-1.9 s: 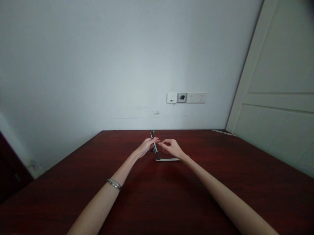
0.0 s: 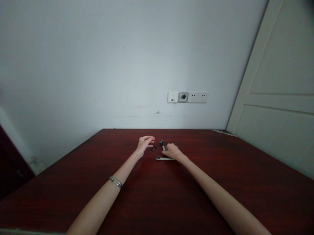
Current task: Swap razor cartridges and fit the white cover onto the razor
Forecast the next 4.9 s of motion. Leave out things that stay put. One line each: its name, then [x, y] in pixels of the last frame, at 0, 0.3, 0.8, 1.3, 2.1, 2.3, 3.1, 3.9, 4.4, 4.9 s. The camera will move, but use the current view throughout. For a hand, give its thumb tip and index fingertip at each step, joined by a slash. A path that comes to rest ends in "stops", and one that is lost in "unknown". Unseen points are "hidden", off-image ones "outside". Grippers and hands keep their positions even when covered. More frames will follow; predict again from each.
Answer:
small green razor cartridge: [154, 149] [154, 149] [154, 149] [153, 148] [160, 144] [160, 144] [160, 143] [172, 144] [174, 148] [175, 149]
left hand: [153, 137]/[154, 138] [151, 142]/[152, 142] [153, 150]/[152, 150] [152, 148]/[152, 149] [158, 147]/[158, 148] [158, 145]/[158, 147] [157, 144]/[158, 144] [155, 143]/[156, 141] [152, 143]/[153, 142] [152, 144]/[153, 144]
right hand: [163, 152]/[166, 153] [163, 148]/[168, 152] [170, 141]/[173, 147] [170, 141]/[170, 144] [164, 146]/[161, 146] [163, 144]/[161, 145] [162, 143]/[161, 144] [173, 144]/[173, 144] [176, 149]/[176, 149] [176, 148]/[176, 148]

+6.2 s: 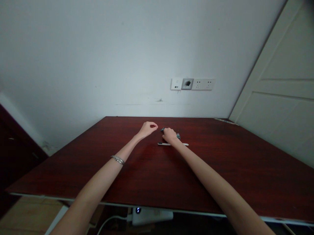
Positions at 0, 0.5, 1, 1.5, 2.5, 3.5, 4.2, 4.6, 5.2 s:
silver and black razor: [163, 133] [178, 127] [192, 131] [207, 135] [208, 137] stops
long white toothbrush-like stick: [170, 144] [170, 144] [170, 144] [170, 144] [177, 143] [220, 138] stops
small green razor cartridge: hidden [176, 137] [176, 137] [176, 137] [176, 137] [177, 136] [189, 139] [193, 141] [225, 136]
clear plastic cartridge tray: [178, 136] [178, 136] [178, 136] [178, 136] [178, 136] [177, 135] [188, 137] [192, 139] [223, 134]
left hand: [157, 127]/[158, 128] [161, 132]/[161, 132] [168, 141]/[168, 140] [169, 140]/[169, 140] [170, 129]/[170, 129] [177, 139]/[177, 131] [188, 143]/[188, 130] [192, 144]/[191, 130] [167, 130]/[165, 126]
right hand: [165, 135]/[164, 133] [178, 129]/[180, 130] unknown

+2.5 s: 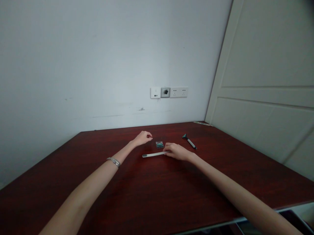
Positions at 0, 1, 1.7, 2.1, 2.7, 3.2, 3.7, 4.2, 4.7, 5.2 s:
long white toothbrush-like stick: [157, 154] [199, 142] [193, 142] stops
small green razor cartridge: [160, 146] [160, 145] [170, 148] [174, 149] [203, 139] [202, 140] stops
clear plastic cartridge tray: [159, 144] [160, 144] [170, 146] [173, 147] [201, 137] [200, 139] stops
left hand: [152, 139]/[153, 138] [160, 148]/[160, 140] [170, 151]/[170, 137] [174, 153]/[172, 137] [150, 140]/[148, 136] [146, 140]/[145, 138] [140, 143]/[139, 140] [138, 145]/[137, 142] stops
right hand: [166, 153]/[164, 153] [199, 144]/[199, 146] [178, 153]/[173, 139] [177, 153]/[174, 144] [206, 142]/[200, 137] [200, 139]/[202, 135] [192, 127]/[191, 125] [158, 140]/[158, 137] [157, 143]/[157, 141] [159, 143]/[158, 141]

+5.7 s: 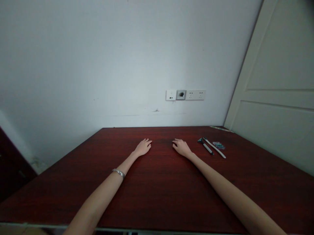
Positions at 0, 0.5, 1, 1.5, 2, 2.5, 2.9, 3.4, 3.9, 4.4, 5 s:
silver and black razor: [206, 146] [206, 146] [206, 146] [205, 145] [183, 131] [166, 133] [163, 136] [152, 144] [153, 146] stops
right hand: [174, 144]/[172, 142] [193, 138]/[190, 134] [206, 145]/[208, 145] [207, 148]/[207, 148] [183, 133]/[183, 134] [166, 136]/[167, 136] [164, 138]/[164, 138] [196, 133]/[195, 134] [210, 143]/[211, 144] [210, 144]/[212, 145] [211, 145]/[212, 146]

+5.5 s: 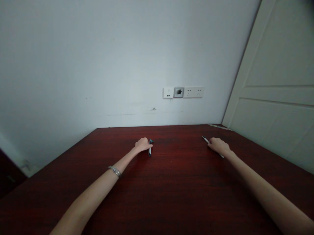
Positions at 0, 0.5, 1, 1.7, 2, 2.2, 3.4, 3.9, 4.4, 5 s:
long white toothbrush-like stick: [213, 146] [210, 145] [179, 148] [165, 152] stops
small green razor cartridge: [219, 145] [219, 145] [219, 145] [219, 145] [219, 145] [219, 145] [218, 144] [199, 140] [172, 144] [172, 145]
clear plastic cartridge tray: [217, 144] [217, 144] [217, 144] [217, 144] [217, 144] [217, 144] [216, 143] [198, 139] [171, 143] [171, 144]
left hand: [152, 146]/[148, 147] [152, 146]/[148, 147] [152, 145]/[148, 147] [155, 145]/[151, 146] [155, 145]/[151, 147] [155, 143]/[150, 147] [149, 138]/[148, 144] [148, 139]/[148, 144] stops
right hand: [209, 145]/[210, 145] [207, 143]/[207, 144] [177, 146]/[178, 146] [164, 149]/[164, 149] [163, 147]/[165, 147] [177, 141]/[177, 139] [217, 147]/[213, 135] [197, 143]/[197, 129] [169, 148]/[169, 134] [169, 149]/[169, 137]

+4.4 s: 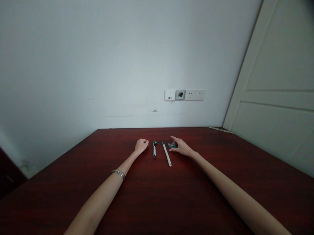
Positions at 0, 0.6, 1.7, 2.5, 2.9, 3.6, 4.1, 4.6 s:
silver and black razor: [155, 149] [155, 149] [155, 149] [155, 150] [154, 150] [166, 140] [168, 144] [171, 141]
left hand: [148, 141]/[148, 146] [148, 141]/[148, 146] [148, 142]/[148, 147] [156, 146]/[152, 150] [156, 150]/[153, 149] [167, 141]/[165, 145] [170, 144]/[167, 149] [164, 144]/[161, 149]
right hand: [170, 151]/[171, 136] [171, 151]/[171, 139] [181, 144]/[180, 144] [182, 145]/[180, 143] [182, 145]/[180, 143] [170, 138]/[167, 139] [170, 140]/[167, 139] [171, 136]/[171, 138]

